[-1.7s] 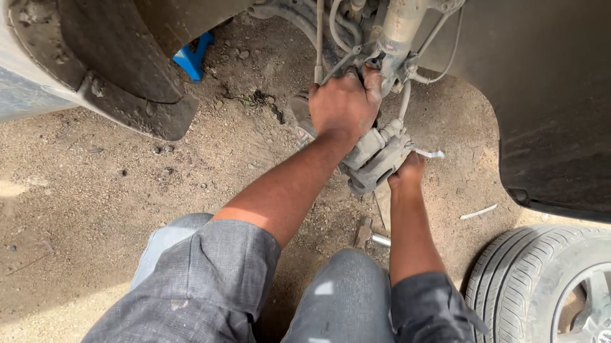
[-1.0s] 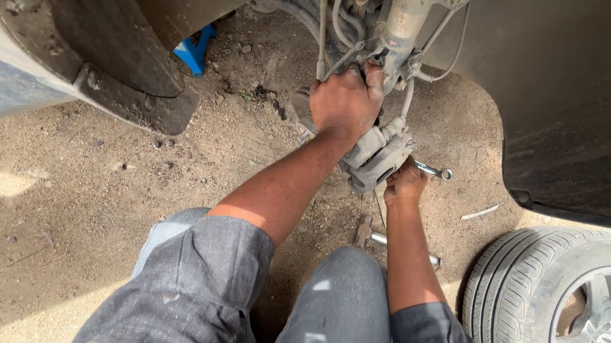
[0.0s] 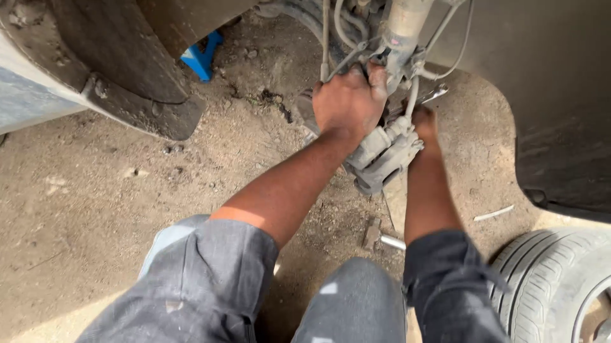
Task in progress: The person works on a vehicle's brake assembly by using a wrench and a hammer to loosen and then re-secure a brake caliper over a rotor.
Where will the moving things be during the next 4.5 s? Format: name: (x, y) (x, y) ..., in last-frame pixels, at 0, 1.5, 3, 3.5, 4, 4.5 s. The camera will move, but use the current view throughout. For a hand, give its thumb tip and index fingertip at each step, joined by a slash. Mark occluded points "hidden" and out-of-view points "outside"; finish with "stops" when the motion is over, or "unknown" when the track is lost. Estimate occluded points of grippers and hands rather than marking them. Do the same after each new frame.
silver offset ring wrench: (423, 99) (434, 164) (430, 145) (430, 175) (425, 148) (425, 150)
right hand: (406, 108)/(404, 104) (419, 153)/(416, 151) (423, 145)/(419, 136) (420, 159)/(411, 160) (408, 141)/(395, 136) (400, 134)/(392, 135)

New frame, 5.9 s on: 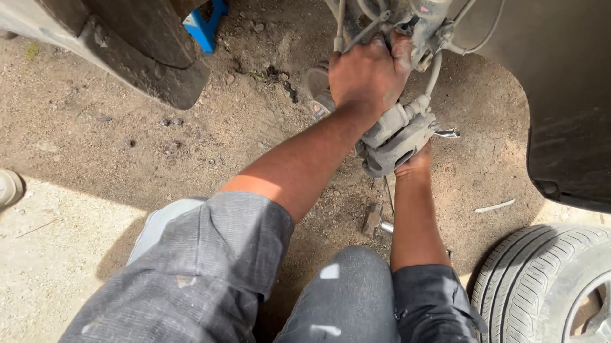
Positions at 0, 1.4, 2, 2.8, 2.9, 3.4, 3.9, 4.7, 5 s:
silver offset ring wrench: (440, 132) (377, 184) stops
right hand: (420, 121)/(404, 113) (381, 127)/(371, 120) (384, 116)/(376, 106) (383, 114)/(376, 105) (383, 114)/(376, 105) (385, 115)/(378, 105) (387, 109)/(381, 100) stops

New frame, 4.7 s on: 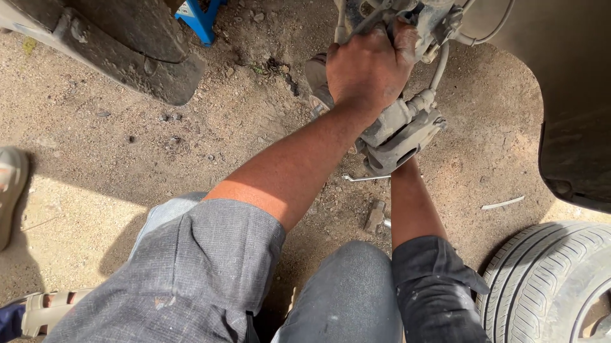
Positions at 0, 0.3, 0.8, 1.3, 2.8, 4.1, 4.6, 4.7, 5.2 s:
silver offset ring wrench: (380, 177) (380, 177) (380, 177) (380, 177) (380, 177) (380, 177) (441, 196) (461, 197) (458, 143)
left hand: (405, 23)/(386, 66) (407, 22)/(385, 63) (444, 12)/(394, 46) (419, 76)/(385, 59) (389, 108)/(378, 92) (406, 103)/(392, 87) unknown
right hand: (391, 101)/(386, 92) (392, 103)/(386, 94) (412, 223)/(409, 220) outside outside (389, 204)/(382, 214) (437, 185)/(426, 182) (459, 190)/(441, 183) (451, 129)/(428, 126)

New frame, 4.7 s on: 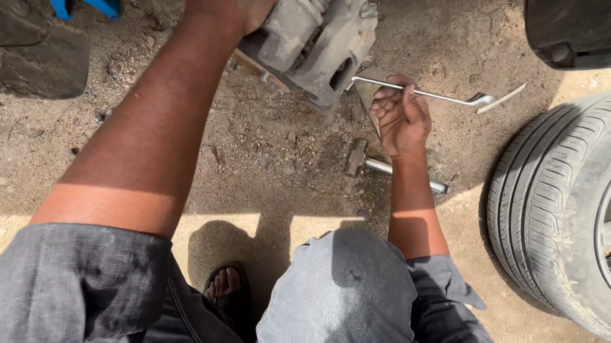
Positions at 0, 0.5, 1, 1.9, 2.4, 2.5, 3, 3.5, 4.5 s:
silver offset ring wrench: (418, 92) (403, 25) (386, 56) (374, 4) (381, 28) (383, 48) outside (380, 5) (417, 187)
right hand: (414, 84)/(392, 84) (386, 12)/(361, 18) (364, 40)/(340, 35) (355, 2)/(342, 2) (356, 8)/(344, 5) (361, 16)/(348, 13) outside (366, 1)/(344, 1) (396, 173)/(394, 170)

